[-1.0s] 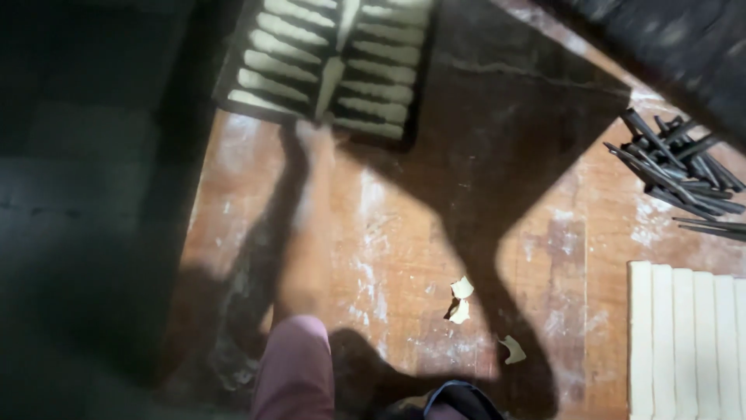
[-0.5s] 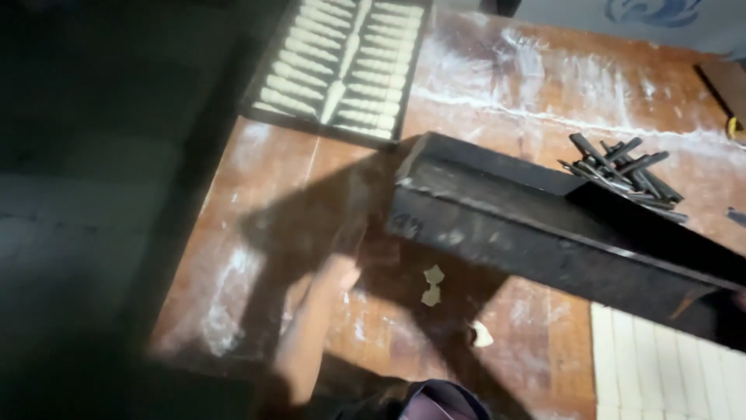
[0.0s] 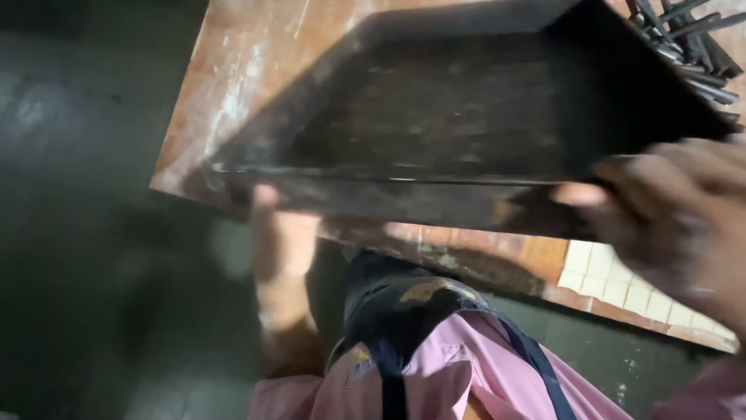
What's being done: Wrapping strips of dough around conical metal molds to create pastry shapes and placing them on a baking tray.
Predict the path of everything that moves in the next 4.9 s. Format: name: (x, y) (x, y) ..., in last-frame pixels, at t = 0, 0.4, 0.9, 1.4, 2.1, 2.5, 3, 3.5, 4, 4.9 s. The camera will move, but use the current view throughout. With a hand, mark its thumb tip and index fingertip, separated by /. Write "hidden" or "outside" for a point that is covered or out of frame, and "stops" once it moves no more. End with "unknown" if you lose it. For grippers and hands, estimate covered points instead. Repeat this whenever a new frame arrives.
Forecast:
empty black baking tray: (455, 123) (301, 161) (305, 173) (307, 184) (287, 172) (342, 178) (321, 177) stops
dough scraps: (444, 209) (444, 209) (445, 176) (479, 226) (560, 220) (560, 136) stops
conical metal mold: hidden hidden hidden hidden hidden hidden (650, 192) (460, 245) (507, 291) (448, 239)
long dough strip: (576, 264) (576, 264) (576, 264) (576, 264) (576, 264) (576, 264) (576, 264) (541, 228) (617, 214) (532, 226)
left hand: (291, 180)/(303, 177) (228, 243)/(237, 224) (256, 271)/(244, 259) (264, 297)/(246, 286) (400, 208)/(389, 207) (441, 208)/(431, 210) (487, 203)/(474, 188) (480, 242)/(486, 239) (520, 293)/(528, 271) (470, 245)/(480, 226)
right hand: (557, 206)/(595, 187) (337, 300)/(338, 286) (439, 190)/(457, 157) (479, 236)/(481, 211) (597, 198)/(573, 202) (636, 158)/(639, 152) (624, 191)/(624, 185) (545, 187)/(544, 173) (606, 256)/(626, 245) (483, 251)/(491, 223)

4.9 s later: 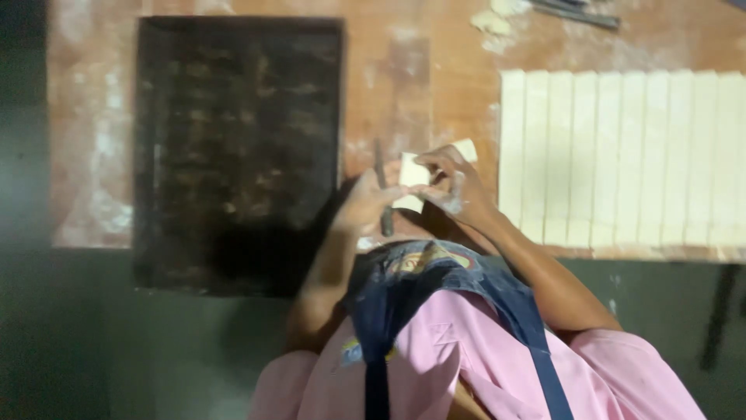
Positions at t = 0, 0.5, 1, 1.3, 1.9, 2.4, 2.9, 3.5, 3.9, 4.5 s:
conical metal mold: (382, 189) (369, 184) (354, 216) (294, 194) (403, 192) (413, 188) (435, 202) (499, 173) (502, 150) (467, 143)
long dough strip: (416, 175) (399, 192) (462, 188) (520, 172) (549, 194) (552, 190) (561, 194) (635, 178) (640, 189) (626, 186)
left hand: (406, 190)/(415, 166) (388, 197)/(390, 181) (383, 217)/(389, 208) (335, 207)/(339, 198) (419, 200)/(418, 191) (412, 191)/(414, 177) (433, 180)/(442, 206) (498, 196)/(487, 175) (492, 178)/(480, 168) (438, 162)/(463, 169)
right hand: (415, 196)/(417, 163) (412, 177)/(409, 173) (557, 146)/(549, 150) outside (424, 213)/(418, 181) (429, 187)/(426, 186) (444, 196)/(437, 175) (494, 162)/(497, 148) (499, 143)/(502, 132) (450, 156)/(445, 125)

